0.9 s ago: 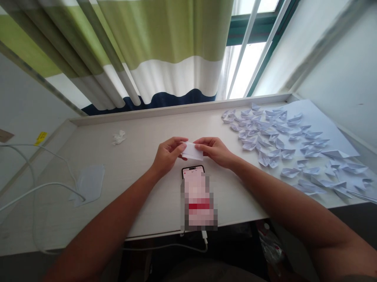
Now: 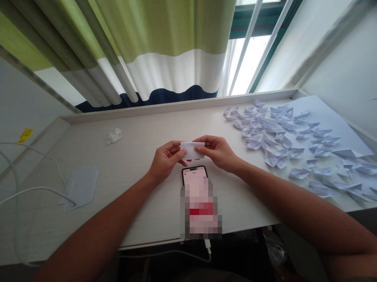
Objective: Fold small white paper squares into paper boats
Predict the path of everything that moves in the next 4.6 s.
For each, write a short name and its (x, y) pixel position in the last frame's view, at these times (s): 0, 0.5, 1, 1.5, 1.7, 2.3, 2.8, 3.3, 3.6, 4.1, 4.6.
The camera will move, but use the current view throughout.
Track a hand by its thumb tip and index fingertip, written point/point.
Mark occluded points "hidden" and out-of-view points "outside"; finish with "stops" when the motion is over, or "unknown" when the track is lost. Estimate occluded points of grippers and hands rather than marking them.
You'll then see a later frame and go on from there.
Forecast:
small white paper square: (192, 150) (194, 153) (191, 149) (193, 154) (194, 155) (190, 148) (188, 148) (189, 150) (192, 155) stops
left hand: (191, 151)/(188, 147) (193, 155)/(191, 153) (190, 151)/(187, 156) (193, 155)/(188, 159) (192, 156)/(188, 159) (191, 153)/(187, 158) (189, 150)/(188, 156) (190, 151)/(189, 148) (185, 151)/(190, 150) (191, 156)/(191, 150) (191, 158)/(189, 162)
right hand: (194, 148)/(192, 144) (194, 148)/(194, 148) (194, 147)/(196, 149) (196, 144)/(198, 152) (198, 141)/(197, 151) (194, 147)/(194, 157) (191, 154)/(198, 164) (192, 151)/(191, 152) (197, 150)/(192, 151) (191, 153)/(190, 153) (190, 157)/(192, 157)

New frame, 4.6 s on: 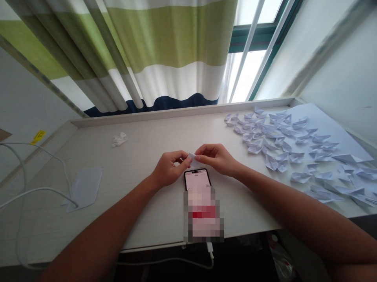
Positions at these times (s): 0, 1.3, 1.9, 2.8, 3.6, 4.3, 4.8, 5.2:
small white paper square: (193, 159) (193, 158) (193, 153) (189, 149) (191, 152) (194, 157) (194, 155) (195, 157)
left hand: (194, 160)/(192, 164) (192, 153)/(187, 162) (196, 154)/(191, 163) (192, 148)/(189, 151) (195, 155)/(191, 148) (198, 157)/(189, 150) (194, 153)/(186, 154) (197, 156)/(187, 158)
right hand: (193, 158)/(195, 159) (193, 155)/(197, 166) (191, 158)/(197, 171) (191, 162)/(192, 151) (195, 154)/(198, 156) (195, 153)/(198, 152) (195, 154)/(194, 144) (194, 154)/(193, 152)

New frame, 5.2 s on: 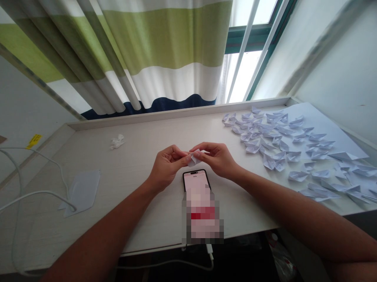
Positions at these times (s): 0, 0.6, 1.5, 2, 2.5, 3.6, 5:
small white paper square: (193, 158) (196, 162) (197, 160) (195, 155) (195, 154) (194, 155) (195, 149)
left hand: (194, 157)/(185, 159) (199, 162)/(191, 162) (199, 159)/(192, 159) (197, 155)/(189, 153) (195, 155)/(192, 155) (192, 155)/(190, 157) (196, 158)/(189, 154)
right hand: (192, 155)/(190, 153) (191, 156)/(194, 158) (194, 154)/(195, 159) (193, 154)/(194, 157) (191, 154)/(194, 156) (191, 155)/(200, 161) (192, 154)/(197, 152)

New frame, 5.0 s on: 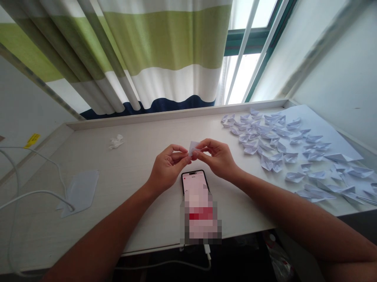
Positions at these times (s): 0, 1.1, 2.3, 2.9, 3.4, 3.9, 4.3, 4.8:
left hand: (194, 159)/(188, 155) (196, 157)/(193, 160) (194, 156)/(188, 153) (189, 152)/(187, 143) (191, 154)/(187, 151) (186, 152)/(186, 153) (190, 156)/(183, 144) (195, 158)/(190, 149)
right hand: (191, 155)/(195, 152) (194, 149)/(197, 161) (190, 159)/(193, 157) (195, 153)/(191, 146) (193, 153)/(196, 151) (195, 150)/(195, 153) (193, 153)/(195, 141) (194, 152)/(195, 146)

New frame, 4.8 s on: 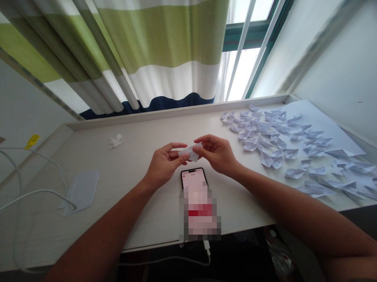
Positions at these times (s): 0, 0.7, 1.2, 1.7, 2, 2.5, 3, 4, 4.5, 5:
small white paper square: (190, 153) (189, 150) (189, 149) (191, 148) (189, 149) (188, 147) (189, 148) (191, 153) (182, 150) (187, 149)
left hand: (194, 156)/(189, 147) (189, 154)/(187, 145) (186, 153)/(191, 144) (187, 154)/(192, 145) (186, 153)/(191, 147) (184, 152)/(190, 144) (185, 151)/(189, 146) (189, 157)/(192, 155) (181, 154)/(188, 154) (189, 153)/(187, 150)
right hand: (192, 150)/(193, 144) (191, 152)/(188, 146) (192, 150)/(187, 146) (191, 151)/(188, 143) (191, 151)/(188, 148) (191, 152)/(191, 140) (192, 150)/(190, 147) (191, 155)/(193, 158) (191, 159)/(187, 145) (194, 150)/(197, 147)

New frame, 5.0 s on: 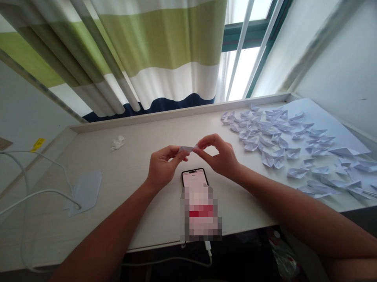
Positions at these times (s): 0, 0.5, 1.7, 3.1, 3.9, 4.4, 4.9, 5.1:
right hand: (194, 151)/(197, 148) (196, 150)/(193, 151) (189, 154)/(190, 152) (194, 147)/(189, 153) (193, 154)/(189, 153) (193, 154)/(191, 155) (190, 155)/(190, 152) (188, 157)/(189, 154)

